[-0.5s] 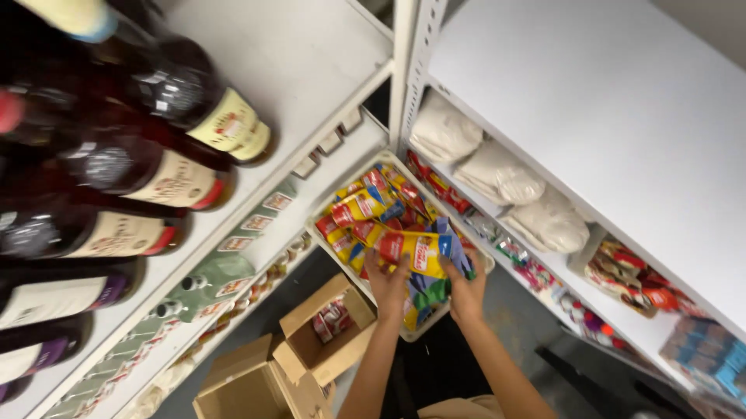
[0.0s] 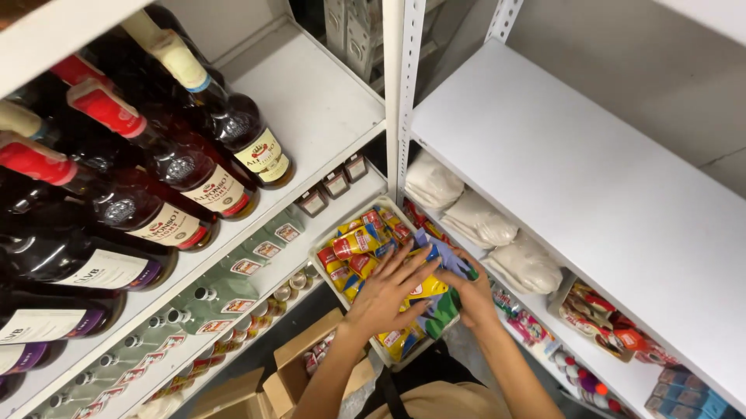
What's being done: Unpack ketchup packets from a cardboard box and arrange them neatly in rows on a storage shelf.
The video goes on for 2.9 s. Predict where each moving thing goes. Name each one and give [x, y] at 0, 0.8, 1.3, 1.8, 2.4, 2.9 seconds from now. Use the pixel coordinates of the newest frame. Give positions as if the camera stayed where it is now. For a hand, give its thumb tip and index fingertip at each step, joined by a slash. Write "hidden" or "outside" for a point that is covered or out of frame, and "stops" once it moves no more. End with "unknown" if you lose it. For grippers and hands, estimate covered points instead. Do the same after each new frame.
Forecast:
yellow, red and blue sauce pouch: [424, 285] [394, 292] [390, 253] [396, 283] [400, 286] [405, 312]
multicolored wiping cloth: [446, 283] [402, 252] [403, 287] [424, 325] [430, 304] [401, 269]
left hand: [425, 302]/[434, 258] [369, 259]/[388, 246] [371, 238]/[403, 230] [365, 269]/[389, 259] [406, 289]/[373, 261] [379, 291]/[398, 277]
right hand: [438, 273]/[445, 259] [404, 294]/[373, 268] [409, 339]/[387, 316] [425, 284]/[423, 270] [415, 305]/[420, 286] [402, 290]/[389, 273]

